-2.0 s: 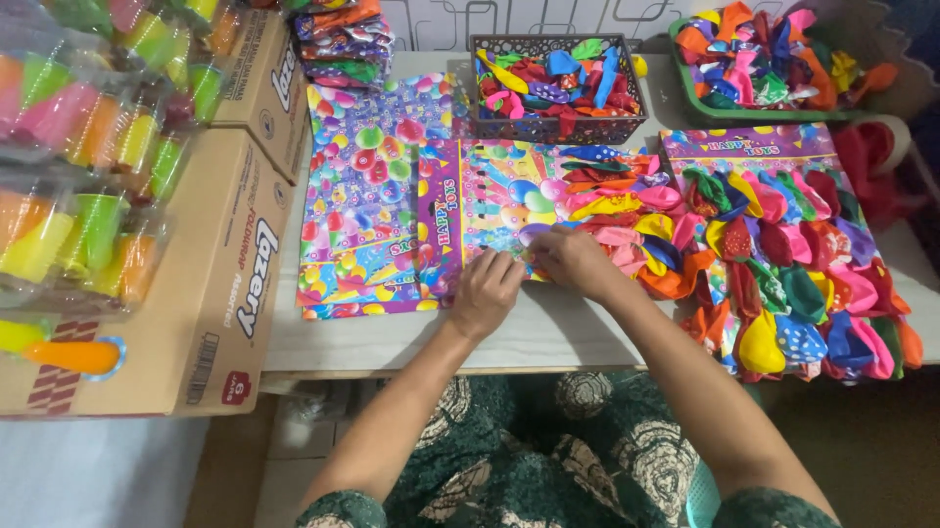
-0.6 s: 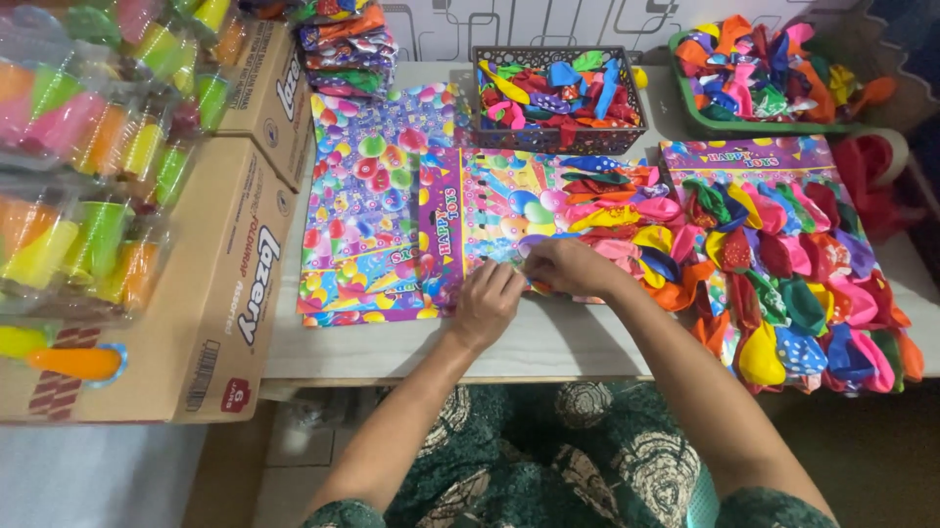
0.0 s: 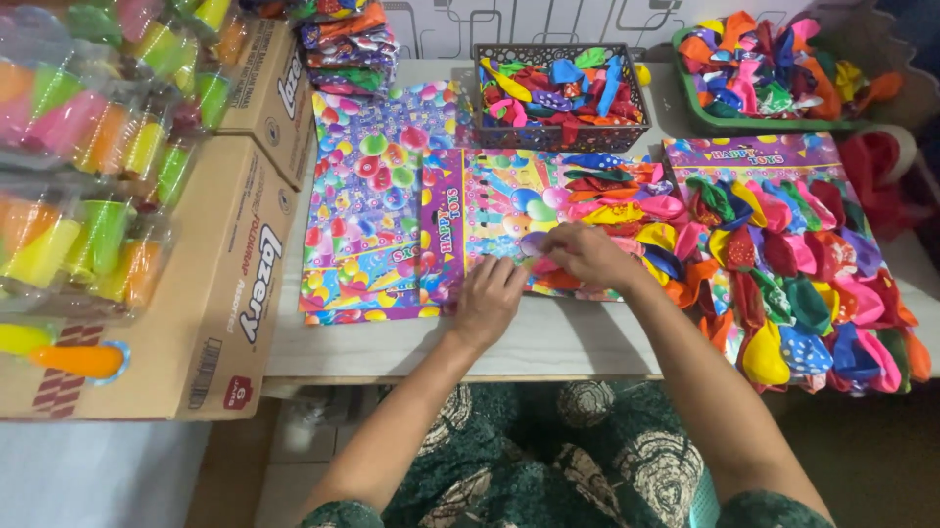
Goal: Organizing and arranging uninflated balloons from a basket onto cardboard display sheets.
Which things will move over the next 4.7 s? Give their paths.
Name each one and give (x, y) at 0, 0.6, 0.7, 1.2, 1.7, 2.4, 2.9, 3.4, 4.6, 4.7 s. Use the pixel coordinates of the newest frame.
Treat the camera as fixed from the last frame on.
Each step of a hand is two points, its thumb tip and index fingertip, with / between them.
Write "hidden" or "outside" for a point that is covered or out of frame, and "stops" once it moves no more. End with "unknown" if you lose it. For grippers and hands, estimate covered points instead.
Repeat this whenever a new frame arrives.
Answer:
pink balloon: (551, 265) (572, 257) stops
purple polka-dot balloon: hidden hidden hidden hidden (581, 124) (535, 240) (531, 247) stops
left hand: (524, 265)/(517, 282) (515, 208)/(521, 181) (518, 171)/(522, 143) (524, 154)/(525, 115) (561, 164)/(542, 96) (505, 253)/(507, 225) (509, 298)/(511, 273) (502, 274)/(511, 272) (512, 263)/(512, 272) (515, 263)/(514, 272)
right hand: (550, 255)/(542, 253) (602, 171)/(594, 157) (592, 135)/(588, 122) (547, 106)/(552, 116) (591, 106)/(588, 98) (568, 243)/(557, 233) (533, 255)/(527, 241) (532, 247)/(531, 237) (529, 255)/(529, 248) (533, 261)/(532, 254)

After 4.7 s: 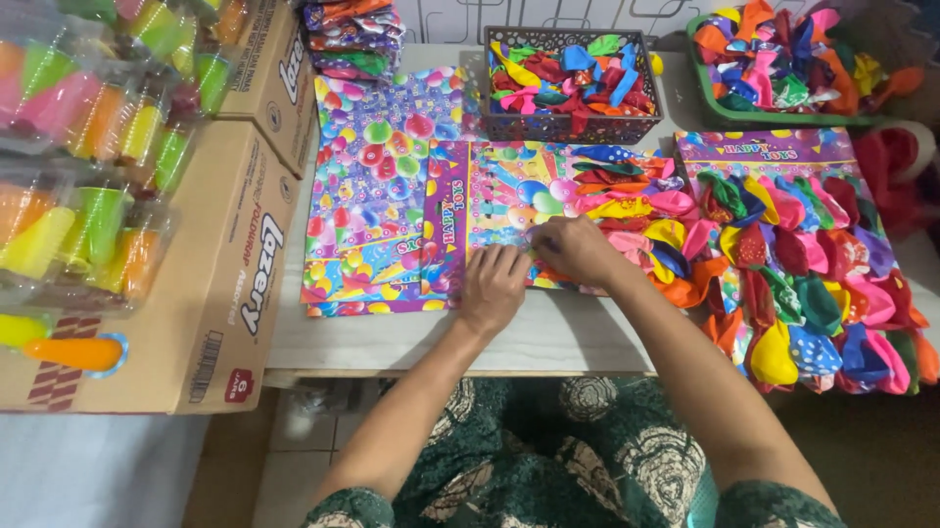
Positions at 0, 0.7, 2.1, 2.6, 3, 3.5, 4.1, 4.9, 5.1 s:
dark green balloon: hidden hidden hidden hidden (573, 57) (580, 177) (548, 216) (562, 218) (555, 224)
left hand: (522, 256)/(521, 265) (522, 255)/(524, 263) (523, 152)/(535, 108) (516, 147)/(527, 108) (540, 132)/(538, 85) (548, 193)/(546, 180) (510, 203)/(509, 189) (455, 195)/(443, 182) (462, 211)/(449, 186)
right hand: (540, 253)/(539, 246) (537, 247)/(536, 232) (574, 103)/(565, 92) (562, 97)/(554, 91) (593, 54)/(588, 44) (610, 164)/(612, 161) (558, 221)/(556, 208) (549, 222)/(544, 210) (540, 230)/(538, 219)

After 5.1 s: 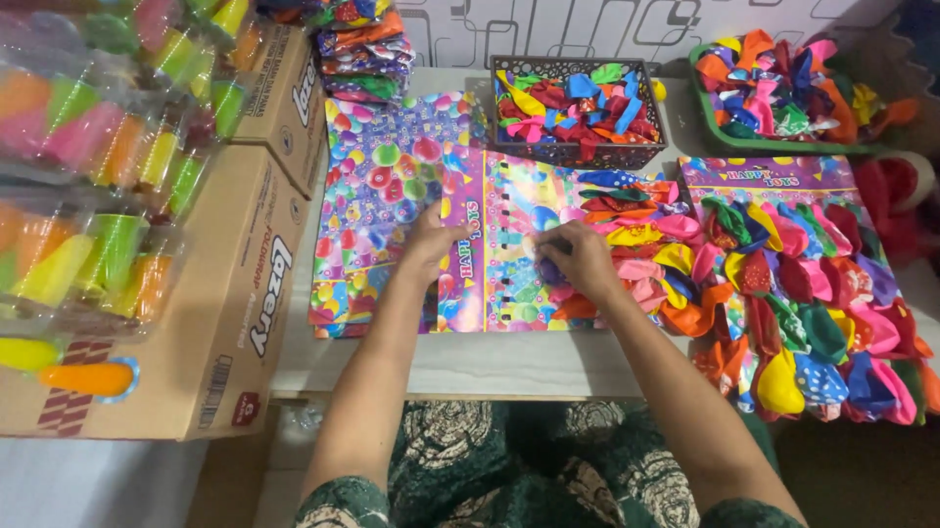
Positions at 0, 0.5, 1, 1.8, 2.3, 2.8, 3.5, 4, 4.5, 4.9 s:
yellow balloon: (524, 100) (524, 100) (524, 100) (524, 100) (524, 100) (524, 100) (524, 100) (550, 100) (547, 207) (540, 197)
left hand: (467, 232)/(454, 207) (466, 226)/(455, 199) (482, 225)/(471, 193) (486, 224)/(477, 192) (481, 222)/(472, 190) (479, 224)/(470, 197) (479, 143)/(485, 108) (488, 156)/(493, 132) (504, 186)/(496, 155) (500, 179)/(496, 155)
right hand: (544, 251)/(541, 241) (543, 249)/(543, 242) (543, 252)/(542, 245) (545, 250)/(542, 245) (549, 249)/(544, 245) (543, 255)/(541, 247) (539, 100)/(533, 94) (554, 80)/(553, 76) (564, 210)/(559, 196) (552, 198)/(549, 189)

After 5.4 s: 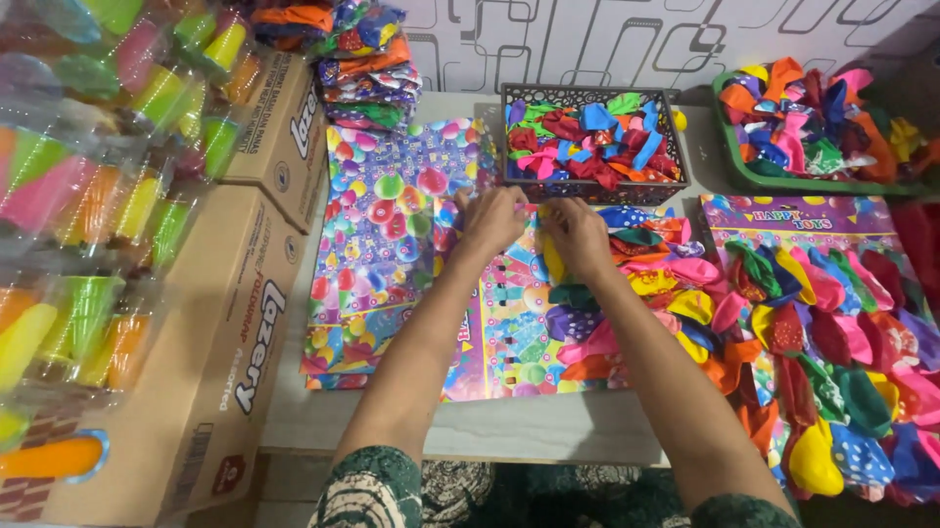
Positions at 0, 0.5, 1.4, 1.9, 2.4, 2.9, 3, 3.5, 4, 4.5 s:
yellow balloon: (552, 252) (554, 260) (554, 258) (543, 221) (562, 232) (561, 210) stops
dark red patterned balloon: hidden hidden hidden hidden hidden hidden hidden hidden (555, 119) (531, 126)
left hand: (521, 213)/(523, 207) (525, 211)/(530, 207) (529, 209)/(535, 205) (531, 209)/(535, 205) (520, 207)/(521, 200) (496, 166)/(504, 157) (496, 169)/(503, 158) (495, 166)/(501, 157) (494, 171)/(501, 159) (483, 184)/(489, 172)
right hand: (545, 224)/(546, 207) (552, 219)/(555, 215) (548, 223)/(550, 217) (548, 222)/(550, 215) (584, 245)/(574, 230) (544, 130)/(542, 129) (539, 122)/(541, 127) (531, 133)/(530, 131) (546, 121)/(546, 119) (536, 110)/(537, 125)

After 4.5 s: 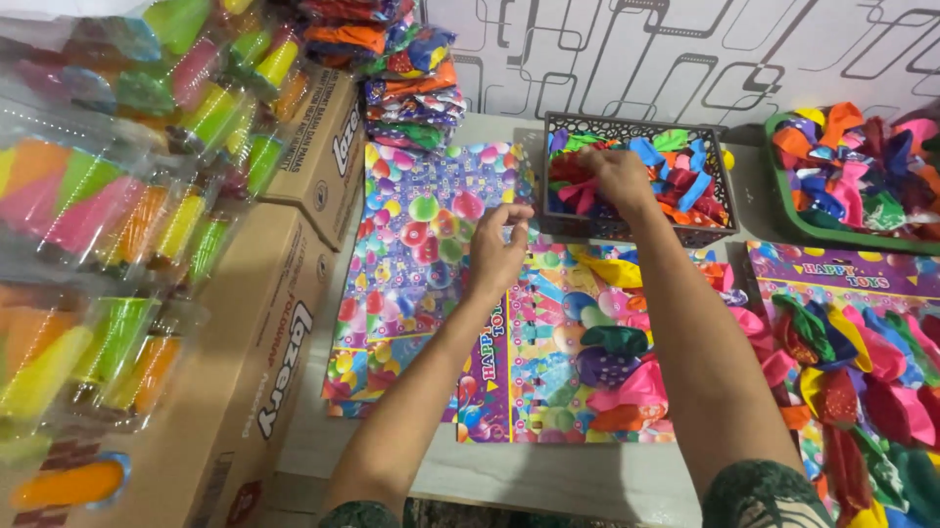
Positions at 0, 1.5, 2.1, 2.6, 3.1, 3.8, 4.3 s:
dark red patterned balloon: (576, 167) (584, 285) (578, 285) (590, 285) stops
left hand: (524, 228)/(532, 216) (554, 260)/(551, 243) (566, 249)/(570, 247) stops
right hand: (583, 151)/(582, 166) (583, 282)/(582, 275) (580, 279)/(582, 277) (578, 284)/(583, 278) (581, 283)/(589, 274) (578, 283)/(587, 279) (588, 298)/(581, 281)

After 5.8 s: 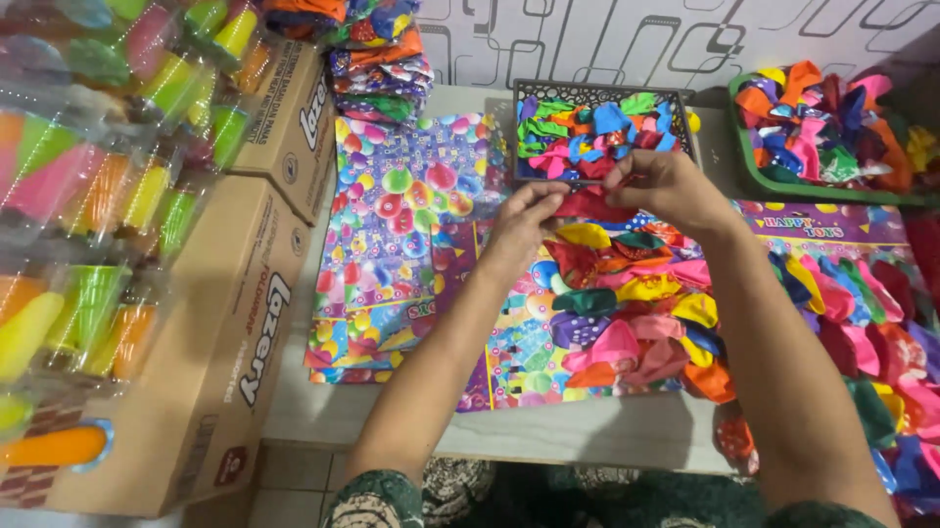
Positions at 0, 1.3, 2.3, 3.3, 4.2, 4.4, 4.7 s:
heap of assorted balloons: (598, 138) (598, 138) (599, 117) stops
left hand: (560, 195)/(563, 183) (550, 198)/(559, 189) (597, 152)/(605, 125) (570, 119)/(577, 86) (571, 115)/(585, 107) (563, 119)/(572, 91) (560, 110)/(573, 94)
right hand: (608, 205)/(608, 185) (635, 124)/(644, 106) (626, 170)/(615, 121) (643, 107)/(641, 88) (637, 125)/(645, 113) (641, 130)/(646, 104) (656, 109)/(650, 94)

